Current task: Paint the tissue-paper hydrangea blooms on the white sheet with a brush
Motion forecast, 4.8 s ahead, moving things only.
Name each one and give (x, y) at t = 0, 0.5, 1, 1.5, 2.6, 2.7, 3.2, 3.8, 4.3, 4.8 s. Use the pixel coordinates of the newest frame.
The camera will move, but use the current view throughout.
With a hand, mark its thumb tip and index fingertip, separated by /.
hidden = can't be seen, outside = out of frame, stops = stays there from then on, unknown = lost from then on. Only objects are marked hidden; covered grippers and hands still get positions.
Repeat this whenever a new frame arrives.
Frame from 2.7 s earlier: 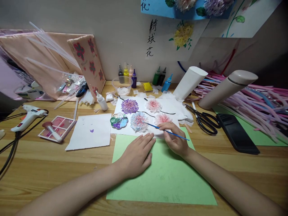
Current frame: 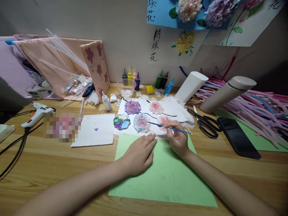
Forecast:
thin blue paintbrush: (169, 127) (171, 125) (173, 126) (174, 129) (138, 130) (139, 129) (168, 132) (174, 134) (171, 138) (170, 136)
left hand: (152, 154)/(159, 141) (152, 154)/(159, 141) (152, 154)/(159, 141) (152, 154)/(158, 141) (152, 156)/(155, 148) (152, 156)/(156, 148) (153, 154)/(158, 141) stops
right hand: (167, 129)/(164, 127) (170, 126)/(166, 125) (172, 126)/(169, 126) (172, 128)/(168, 129) (140, 132)/(133, 131) (139, 131)/(133, 130) (165, 132)/(161, 131) (173, 133)/(168, 134) (169, 138)/(164, 137) (168, 136)/(163, 135)

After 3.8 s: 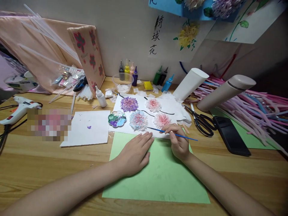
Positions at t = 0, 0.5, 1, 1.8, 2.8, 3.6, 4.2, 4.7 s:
thin blue paintbrush: (171, 134) (168, 138) (168, 136) (172, 135) (171, 135) (168, 138) (135, 123) (142, 123)
left hand: (149, 153)/(156, 139) (149, 153)/(155, 140) (149, 153)/(156, 139) (148, 153)/(156, 139) (149, 153)/(156, 140) (149, 153)/(156, 140) (149, 155)/(153, 147) (150, 154)/(154, 145)
right hand: (171, 133)/(165, 133) (166, 137)/(161, 137) (165, 136)/(160, 135) (171, 134)/(164, 135) (169, 133)/(162, 135) (166, 137)/(159, 137) (132, 123)/(129, 126) (139, 122)/(134, 124)

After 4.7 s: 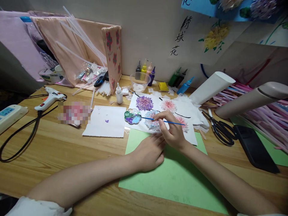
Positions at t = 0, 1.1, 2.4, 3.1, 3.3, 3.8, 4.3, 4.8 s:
thin blue paintbrush: (163, 121) (183, 140) (181, 136) (180, 135) (181, 135) (178, 134) (178, 132) (179, 131)
left hand: (165, 153)/(170, 146) (165, 152)/(172, 141) stops
right hand: (160, 120)/(155, 121) (180, 138)/(176, 139) (178, 135)/(172, 134) (178, 135)/(171, 134) (179, 134)/(173, 134) (178, 134)/(171, 134) (177, 131)/(171, 132) (180, 129)/(173, 130)

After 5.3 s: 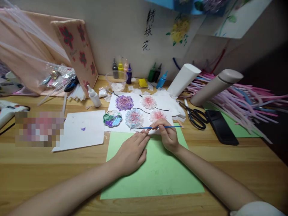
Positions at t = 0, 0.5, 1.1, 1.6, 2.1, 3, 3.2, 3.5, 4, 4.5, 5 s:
thin blue paintbrush: (158, 127) (161, 125) (161, 124) (143, 121) (127, 118) (166, 128) (166, 127) (165, 127) (167, 125) stops
left hand: (146, 150)/(152, 137) (146, 148)/(155, 133) (145, 148)/(155, 134) (146, 151)/(155, 144) (146, 153)/(148, 149) unknown
right hand: (160, 126)/(152, 128) (165, 122)/(154, 126) (164, 127)/(155, 127) (143, 121)/(138, 121) (123, 118)/(119, 117) (168, 126)/(161, 128) (167, 125)/(160, 127) (166, 125)/(159, 127) (168, 123)/(160, 126) (169, 122)/(162, 125) (171, 122)/(163, 125)

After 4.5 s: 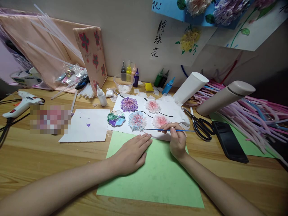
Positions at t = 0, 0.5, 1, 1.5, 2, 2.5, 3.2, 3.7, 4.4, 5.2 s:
thin blue paintbrush: (170, 130) (171, 130) (173, 133) (168, 140) (169, 138) (144, 131) (163, 128) (169, 135) (171, 135) (168, 135)
right hand: (171, 127)/(164, 130) (173, 128)/(165, 130) (173, 131)/(164, 133) (165, 139)/(158, 139) (166, 137)/(160, 137) (143, 132)/(136, 131) (162, 127)/(154, 127) (167, 135)/(161, 134) stops

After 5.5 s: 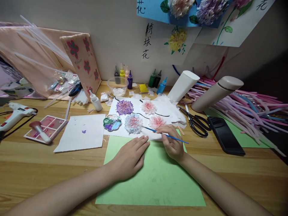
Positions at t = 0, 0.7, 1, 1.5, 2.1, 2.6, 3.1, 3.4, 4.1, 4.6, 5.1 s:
thin blue paintbrush: (165, 134) (137, 135) (126, 126) (161, 135) (163, 135) (163, 133) (163, 134) (165, 134) (166, 133) (141, 136) (131, 128)
left hand: (142, 155)/(152, 144) (145, 159)/(148, 150) (144, 159)/(145, 153) (143, 157)/(149, 144) (142, 155)/(150, 145) (142, 156)/(151, 145) (142, 155)/(150, 145) (142, 155)/(151, 145) (142, 156)/(151, 145) (143, 158)/(148, 151) (143, 159)/(146, 151)
right hand: (162, 135)/(156, 134) (134, 135)/(127, 135) (123, 128)/(118, 130) (155, 134)/(152, 132) (160, 135)/(155, 134) (159, 133)/(154, 132) (159, 135)/(154, 134) (160, 134)/(155, 133) (162, 134)/(156, 132) (140, 137)/(132, 137) (130, 129)/(123, 130)

